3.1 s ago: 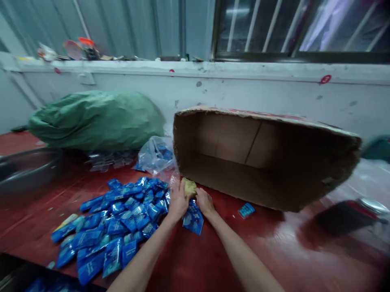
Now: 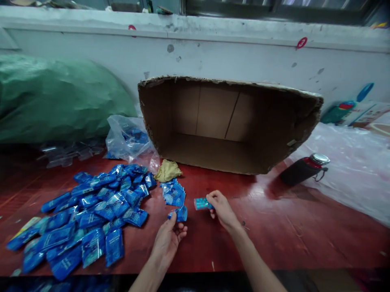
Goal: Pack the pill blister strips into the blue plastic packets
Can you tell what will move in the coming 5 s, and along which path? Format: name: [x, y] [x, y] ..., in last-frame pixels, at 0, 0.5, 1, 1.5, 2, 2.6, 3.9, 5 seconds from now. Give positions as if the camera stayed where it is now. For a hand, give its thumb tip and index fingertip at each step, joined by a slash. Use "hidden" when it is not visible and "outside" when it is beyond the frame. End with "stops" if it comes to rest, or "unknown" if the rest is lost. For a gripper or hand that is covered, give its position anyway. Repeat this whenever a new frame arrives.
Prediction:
blue plastic packet: [179, 215] [176, 215] [173, 214] [173, 214] [176, 215] [180, 221] [186, 230] [183, 223]
teal pill blister strip: [203, 204] [195, 213] [193, 216] [193, 218] [188, 222] [188, 228] hidden hidden
left hand: [178, 214]/[178, 218] [178, 214]/[178, 218] [175, 214]/[175, 216] [173, 213]/[172, 216] [176, 213]/[178, 218] [183, 218]/[184, 216] [187, 228]/[192, 223] [184, 225]/[190, 223]
right hand: [208, 194]/[209, 199] [201, 208]/[201, 205] [199, 217]/[201, 210] [196, 221]/[199, 213] [189, 230]/[189, 223] [188, 231]/[189, 224] [186, 249]/[186, 214] [190, 231]/[188, 217]

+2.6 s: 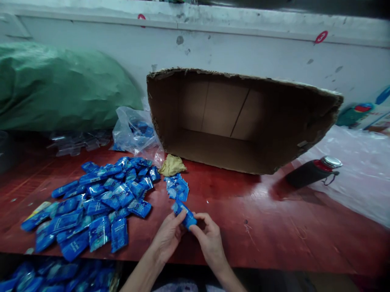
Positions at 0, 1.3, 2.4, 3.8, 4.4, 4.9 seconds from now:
blue plastic packet: [183, 215] [189, 224] [186, 217] hidden hidden hidden
left hand: [187, 212]/[187, 211] [190, 222]/[195, 217] [188, 219]/[193, 218] [105, 180]/[86, 171] [171, 194]/[170, 183] [171, 196]/[169, 184]
right hand: [191, 225]/[192, 219] [189, 242]/[190, 209] [193, 225]/[191, 212] [178, 172]/[178, 166] [176, 177]/[176, 175] [181, 184]/[177, 180]

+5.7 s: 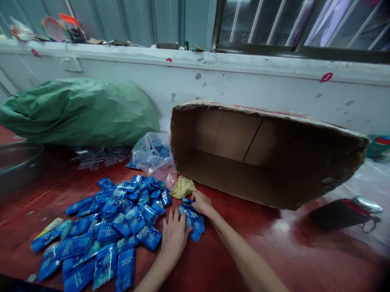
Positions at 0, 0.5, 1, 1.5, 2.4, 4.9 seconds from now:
bunch of empty blue packets: [193, 221] [193, 222] [190, 221] [190, 221] [188, 218] [201, 238]
small dark blue packet: [188, 201] [197, 197] hidden hidden hidden hidden
left hand: [187, 226]/[184, 213] [186, 227]/[183, 212] [180, 232]/[183, 214] [184, 229]/[184, 215] [183, 225]/[184, 218] unknown
right hand: [192, 204]/[191, 201] [202, 201]/[200, 200] [196, 231]/[193, 217] [197, 231]/[195, 215] [194, 228]/[189, 211] [208, 248]/[207, 250]

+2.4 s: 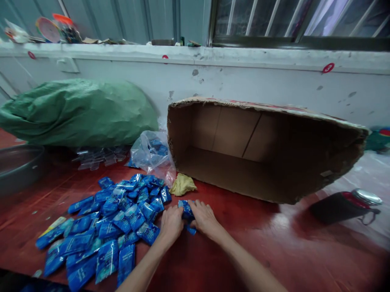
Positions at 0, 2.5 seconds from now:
bunch of empty blue packets: [187, 214] [200, 233]
right hand: [193, 224]/[188, 208] [206, 242]/[206, 244]

